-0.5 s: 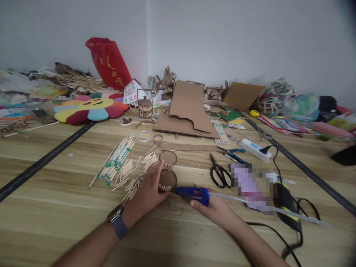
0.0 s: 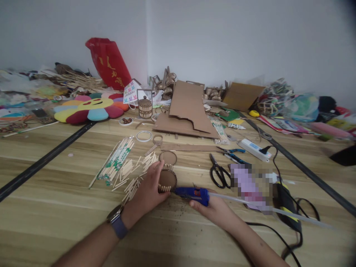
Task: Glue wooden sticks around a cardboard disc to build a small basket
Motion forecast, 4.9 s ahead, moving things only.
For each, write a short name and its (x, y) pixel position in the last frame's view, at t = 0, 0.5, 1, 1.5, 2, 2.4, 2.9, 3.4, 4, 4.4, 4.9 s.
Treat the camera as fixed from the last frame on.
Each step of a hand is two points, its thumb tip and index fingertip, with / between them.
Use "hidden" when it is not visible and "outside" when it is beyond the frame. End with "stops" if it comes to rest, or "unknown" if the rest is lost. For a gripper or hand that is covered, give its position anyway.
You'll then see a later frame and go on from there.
cardboard disc basket with stick wall: (167, 179) (167, 179) (165, 175) (155, 164) (160, 170) (162, 173) (169, 181) stops
blue hot glue gun: (195, 194) (204, 178) (199, 172) stops
left hand: (164, 189)/(164, 161) (164, 190)/(163, 161) (165, 186)/(160, 156) (157, 173)/(146, 147) (162, 179)/(154, 153) (163, 182)/(158, 155) (170, 193)/(168, 163) stops
right hand: (188, 200)/(184, 198) (198, 179)/(197, 188) (201, 184)/(197, 181) (145, 213)/(146, 211) (145, 215)/(144, 214) (144, 222)/(146, 221) (178, 195)/(174, 198) (179, 194)/(175, 197) (177, 193)/(174, 198) stops

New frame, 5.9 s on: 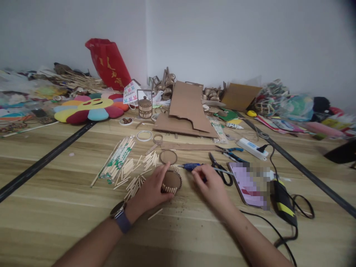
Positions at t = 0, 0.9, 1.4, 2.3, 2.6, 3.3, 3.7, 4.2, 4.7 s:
blue hot glue gun: (197, 168) (203, 159) (205, 184) (198, 193) (197, 193) (197, 193) (197, 193) (204, 176) (196, 171)
right hand: (194, 172)/(194, 177) (207, 172)/(208, 166) (197, 193)/(195, 192) (192, 199)/(189, 197) (191, 199)/(189, 196) (191, 199)/(188, 196) (191, 198)/(188, 196) (199, 179)/(199, 185) (201, 182)/(198, 177)

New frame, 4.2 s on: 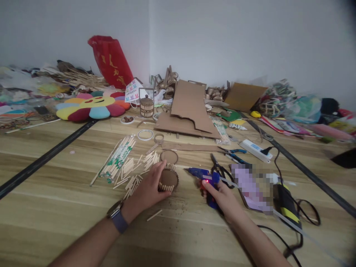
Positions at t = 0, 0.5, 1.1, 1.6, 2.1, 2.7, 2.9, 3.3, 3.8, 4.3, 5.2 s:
cardboard disc basket with stick wall: (168, 179) (168, 178) (168, 179) (168, 179) (168, 179) (158, 162) (151, 157) (156, 162) (179, 190) (172, 182) (176, 190)
blue hot glue gun: (206, 178) (198, 172) stops
short wooden stick: hidden hidden hidden hidden hidden hidden hidden hidden (201, 185) (192, 192) (183, 203)
left hand: (166, 190)/(166, 160) (167, 191)/(167, 161) (166, 191)/(167, 161) (169, 191)/(166, 161) (167, 191)/(167, 161) (162, 173)/(150, 146) (157, 167)/(143, 142) (160, 171)/(148, 145) (180, 208)/(177, 171) (172, 196)/(172, 164) (176, 206)/(179, 172)
right hand: (200, 181)/(200, 187) (202, 183)/(200, 178) (143, 226)/(144, 220) (158, 219)/(152, 225) outside (136, 223)/(132, 211) (130, 200)/(123, 194) (147, 200)/(144, 197) (195, 190)/(189, 192) (191, 192)/(188, 192) (185, 202)/(183, 209)

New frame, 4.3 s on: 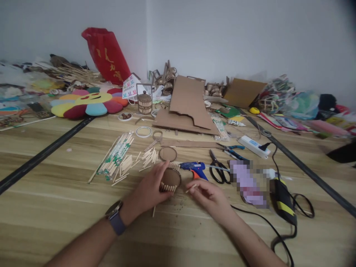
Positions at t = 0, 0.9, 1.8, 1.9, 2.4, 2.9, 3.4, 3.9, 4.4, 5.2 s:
cardboard disc basket with stick wall: (170, 179) (175, 186) (176, 186) (176, 186) (175, 186) (172, 178) (164, 168) (175, 181) (184, 204) (170, 181)
blue hot glue gun: (196, 168) (196, 168) (196, 168) (196, 168) (196, 168) (196, 168) (196, 168) (196, 168) (197, 169) (236, 171)
short wooden stick: (191, 188) (182, 199) (180, 199) (180, 199) (180, 199) hidden hidden hidden hidden hidden
left hand: (170, 192)/(170, 161) (175, 202)/(178, 169) (176, 202)/(178, 169) (176, 202)/(178, 169) (175, 202)/(178, 169) (173, 191)/(167, 157) (167, 179)/(156, 150) (175, 198)/(171, 161) (181, 230)/(185, 182) (165, 193)/(174, 170)
right hand: (190, 188)/(187, 188) (183, 198)/(182, 205) (183, 197)/(179, 199) (183, 196)/(179, 199) (183, 196)/(181, 201) (182, 201)/(177, 189) (149, 222)/(150, 221) (158, 253)/(165, 252) (201, 176)/(201, 174) (215, 178)/(219, 183)

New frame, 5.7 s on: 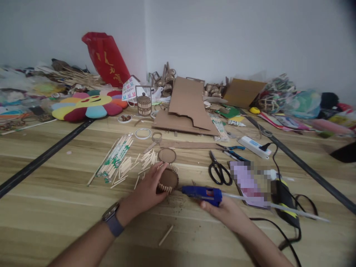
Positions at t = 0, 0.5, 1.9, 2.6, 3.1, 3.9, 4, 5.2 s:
blue hot glue gun: (205, 194) (198, 198) (198, 199) (207, 186) (204, 182) (198, 176) stops
short wooden stick: (166, 235) (166, 235) (166, 235) (166, 235) (166, 235) hidden hidden (176, 207)
right hand: (198, 202)/(195, 199) (192, 204)/(192, 201) (191, 205)/(194, 203) (198, 191)/(198, 195) unknown

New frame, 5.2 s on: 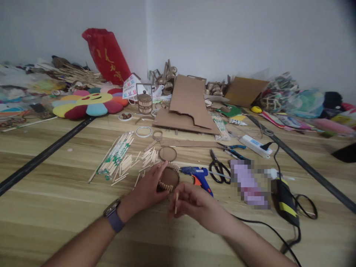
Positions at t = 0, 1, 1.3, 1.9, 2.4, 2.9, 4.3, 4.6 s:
blue hot glue gun: (199, 174) (199, 174) (199, 174) (199, 174) (199, 174) (199, 174) (213, 171) (205, 183)
short wooden stick: (176, 204) (176, 190) (175, 188) (175, 188) (175, 188) (175, 188) hidden hidden
left hand: (167, 190)/(169, 162) (164, 188)/(168, 162) (164, 188)/(168, 162) (165, 188)/(168, 162) (167, 192)/(169, 162) (168, 189)/(169, 160) (163, 185)/(164, 157) (163, 184)/(162, 155)
right hand: (173, 201)/(176, 203) (178, 189)/(177, 191) (178, 187)/(177, 190) (177, 188)/(175, 190) (177, 187)/(175, 189) (177, 187)/(173, 187) (204, 181)/(207, 184) (196, 190)/(195, 189)

